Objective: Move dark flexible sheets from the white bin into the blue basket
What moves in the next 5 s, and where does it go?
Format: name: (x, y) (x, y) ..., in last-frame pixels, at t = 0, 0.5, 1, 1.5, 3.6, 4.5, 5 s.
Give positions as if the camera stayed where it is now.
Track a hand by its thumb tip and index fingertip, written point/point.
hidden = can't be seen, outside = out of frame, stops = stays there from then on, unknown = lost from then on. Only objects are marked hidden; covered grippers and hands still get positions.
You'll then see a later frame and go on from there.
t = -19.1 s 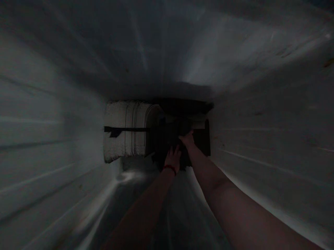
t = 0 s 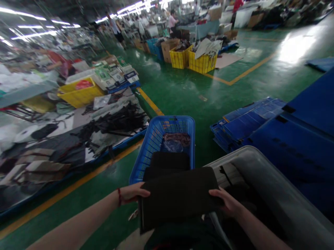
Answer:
dark olive sheet stack: (178, 197) (162, 151) (162, 155) (180, 158) hidden hidden hidden
black flexible sheet bundle: hidden hidden hidden (228, 177) (240, 206) (238, 199) (236, 202)
left hand: (149, 186)/(155, 181) (151, 151)/(155, 149) (162, 154)/(164, 152) (173, 152)/(172, 148) unknown
right hand: (209, 190)/(206, 187) (176, 154)/(177, 154) (172, 148)/(175, 148) (189, 158)/(189, 154) (238, 210)/(248, 216) (233, 199)/(243, 207) (244, 208)/(246, 212)

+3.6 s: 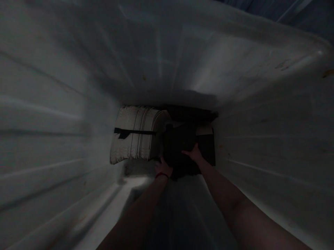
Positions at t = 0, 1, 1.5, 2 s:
black flexible sheet bundle: (179, 148) (170, 147) (173, 150) (165, 153)
right hand: (182, 152)/(192, 143) (169, 149)/(182, 141) (184, 141)/(189, 141) (169, 139)/(182, 137)

